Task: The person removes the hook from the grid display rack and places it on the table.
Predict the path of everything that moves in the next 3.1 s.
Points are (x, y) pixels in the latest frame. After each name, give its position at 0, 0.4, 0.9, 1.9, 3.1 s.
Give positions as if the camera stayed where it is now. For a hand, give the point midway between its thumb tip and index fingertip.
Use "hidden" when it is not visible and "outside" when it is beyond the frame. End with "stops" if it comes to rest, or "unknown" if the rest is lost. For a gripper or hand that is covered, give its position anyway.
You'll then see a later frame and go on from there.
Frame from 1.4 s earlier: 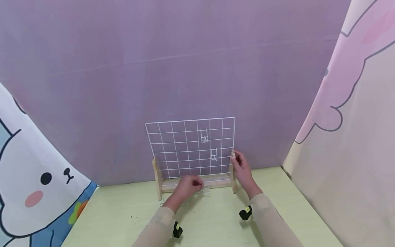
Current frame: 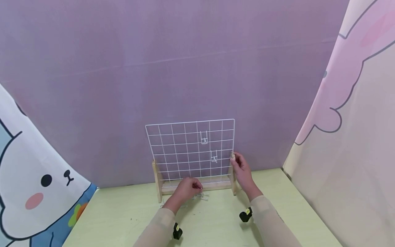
left hand: (201, 191) (200, 190) (202, 183) (202, 164) (205, 143)

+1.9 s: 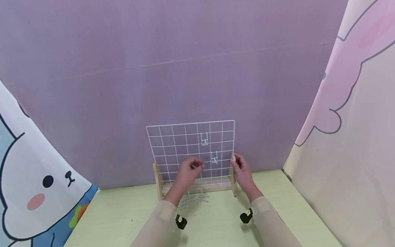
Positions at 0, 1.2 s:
left hand: (203, 165) (205, 144)

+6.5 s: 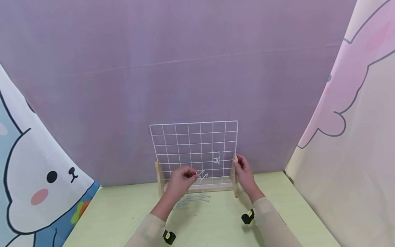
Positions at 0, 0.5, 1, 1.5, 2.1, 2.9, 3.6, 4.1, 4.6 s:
white wire hook: (202, 176) (201, 182) (200, 187) (199, 192) (198, 195) (197, 200) (197, 202) stops
left hand: (198, 176) (197, 180) (197, 185) (196, 188) (194, 192) (195, 198) stops

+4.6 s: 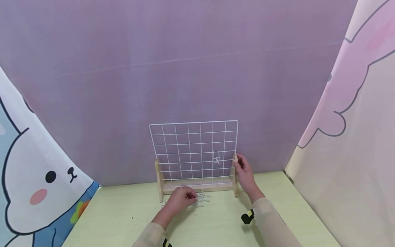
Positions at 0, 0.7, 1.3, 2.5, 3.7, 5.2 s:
left hand: (196, 201) (196, 195) (202, 186) (218, 164) (218, 164) (215, 168)

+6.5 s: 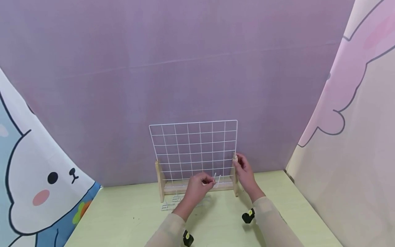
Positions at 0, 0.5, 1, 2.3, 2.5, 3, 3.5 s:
white wire hook: (217, 181) (217, 185) (217, 188) (218, 193) stops
left hand: (214, 183) (214, 187) (214, 189) (216, 190) stops

